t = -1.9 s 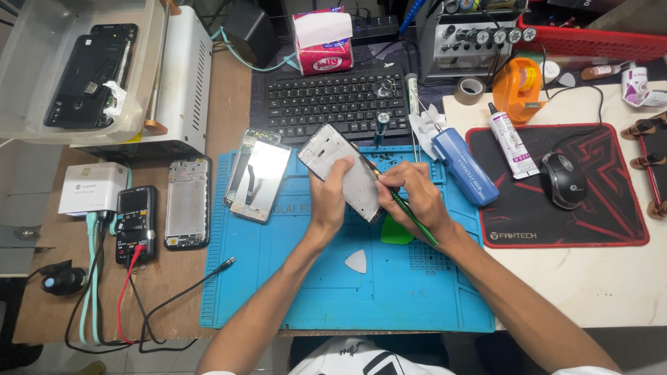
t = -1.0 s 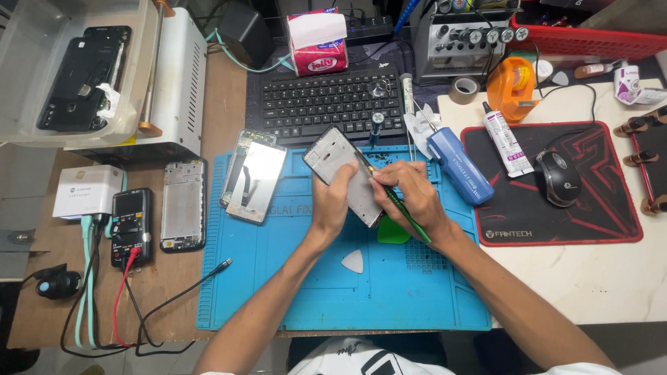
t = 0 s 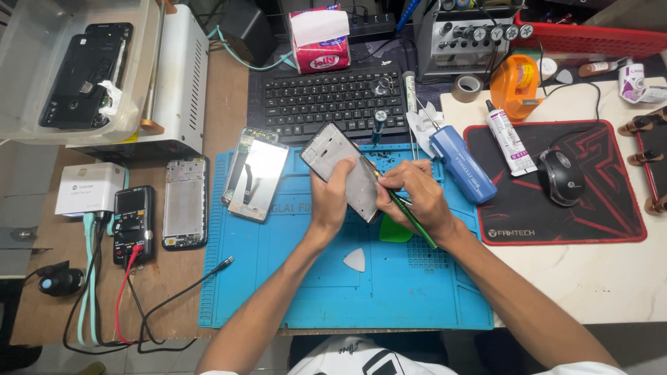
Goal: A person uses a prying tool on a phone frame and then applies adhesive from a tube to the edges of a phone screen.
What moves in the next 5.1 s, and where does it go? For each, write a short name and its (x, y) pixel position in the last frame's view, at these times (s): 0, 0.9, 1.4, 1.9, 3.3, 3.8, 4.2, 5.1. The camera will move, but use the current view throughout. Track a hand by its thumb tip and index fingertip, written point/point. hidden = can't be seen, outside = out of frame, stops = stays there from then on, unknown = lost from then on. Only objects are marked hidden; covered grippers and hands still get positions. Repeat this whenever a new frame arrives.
left hand: (366, 157)/(363, 145) (359, 165)/(356, 151) (349, 159)/(353, 150) (349, 160)/(353, 152) (361, 157)/(355, 140) (366, 155)/(361, 141) (359, 158)/(355, 146) (369, 160)/(364, 144)

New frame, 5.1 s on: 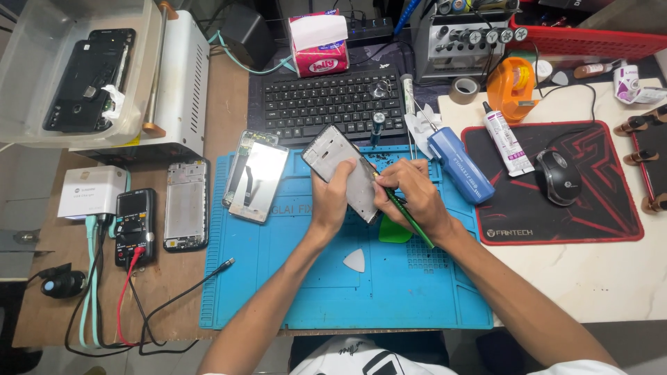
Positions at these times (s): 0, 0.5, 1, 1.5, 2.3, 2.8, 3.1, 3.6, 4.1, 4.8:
left hand: (367, 162)/(363, 145) (362, 169)/(359, 155) (361, 164)/(362, 152) (363, 170)/(364, 160) (358, 169)/(355, 151) (359, 165)/(353, 146) (365, 162)/(359, 145) (360, 160)/(356, 143) (357, 161)/(350, 142) (355, 162)/(350, 145)

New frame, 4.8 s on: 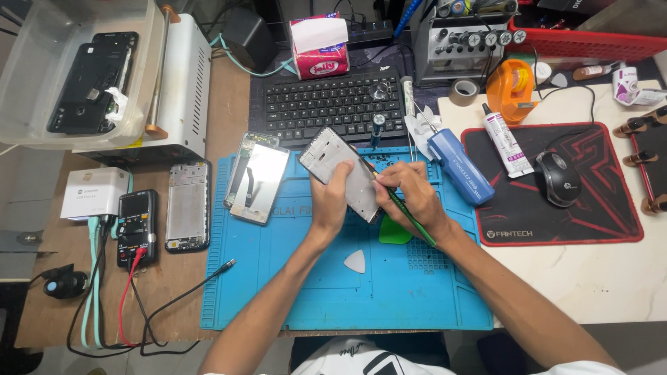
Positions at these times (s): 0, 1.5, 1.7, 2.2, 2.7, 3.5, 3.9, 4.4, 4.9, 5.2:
green-handled prying tool: (403, 209) (401, 208) (401, 205) (399, 204) (389, 198) (382, 203) stops
left hand: (355, 164)/(350, 147) (356, 170)/(353, 151) (356, 173)/(353, 152) (361, 169)/(360, 157) (357, 163)/(358, 162) (352, 173)/(340, 151) (354, 172)/(340, 150) (356, 175)/(342, 154) (357, 177)/(350, 157) (350, 171)/(344, 151)
right hand: (375, 182)/(379, 182) (373, 182)/(379, 182) (372, 180)/(378, 181) (371, 178)/(376, 177) (363, 171)/(369, 171) (355, 184)/(359, 183) stops

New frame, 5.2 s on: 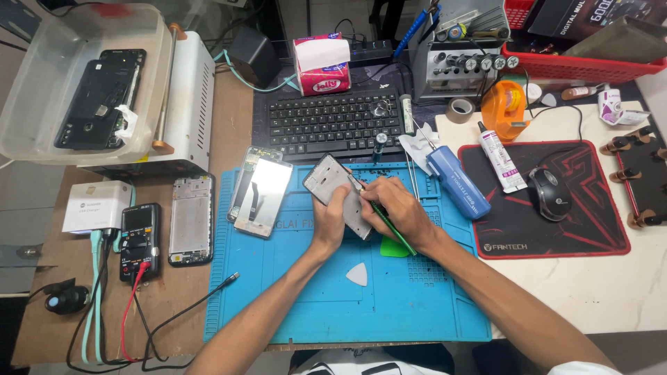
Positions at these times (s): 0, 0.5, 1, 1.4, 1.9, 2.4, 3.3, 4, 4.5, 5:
left hand: (354, 187)/(348, 167) (358, 189)/(353, 170) (358, 188)/(352, 170) (357, 190)/(356, 176) (355, 189)/(356, 176) (356, 187)/(355, 175) (354, 188)/(352, 170) (357, 192)/(361, 181) (352, 186)/(346, 169) (356, 186)/(347, 167)

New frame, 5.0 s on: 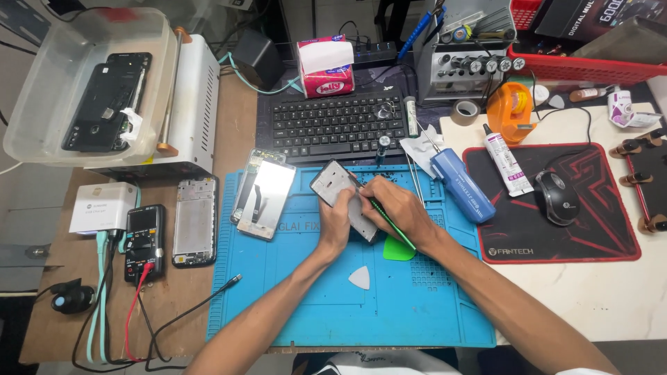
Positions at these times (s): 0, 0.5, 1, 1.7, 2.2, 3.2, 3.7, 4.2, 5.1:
grey metal phone frame: (345, 200) (348, 200) (354, 209) (364, 201) (376, 201) (332, 190) stops
green-handled prying tool: (388, 218) (397, 222) (402, 212) (405, 216) (402, 218) (396, 224) (393, 219) (378, 216) (376, 209)
left hand: (358, 189)/(350, 169) (356, 190)/(358, 176) (339, 187)/(374, 172) (372, 209)/(372, 171) (391, 218)/(378, 174) (296, 161)/(345, 150) (302, 162)/(353, 152) (317, 159)/(338, 168) (321, 173)/(321, 157)
right hand: (361, 197)/(367, 199) (370, 195)/(371, 193) (367, 185)/(369, 176) (375, 182)/(377, 186) (380, 210)/(388, 192) (366, 192)/(372, 199) (368, 187)/(365, 183) (362, 195)/(358, 192) (363, 193)/(354, 182)

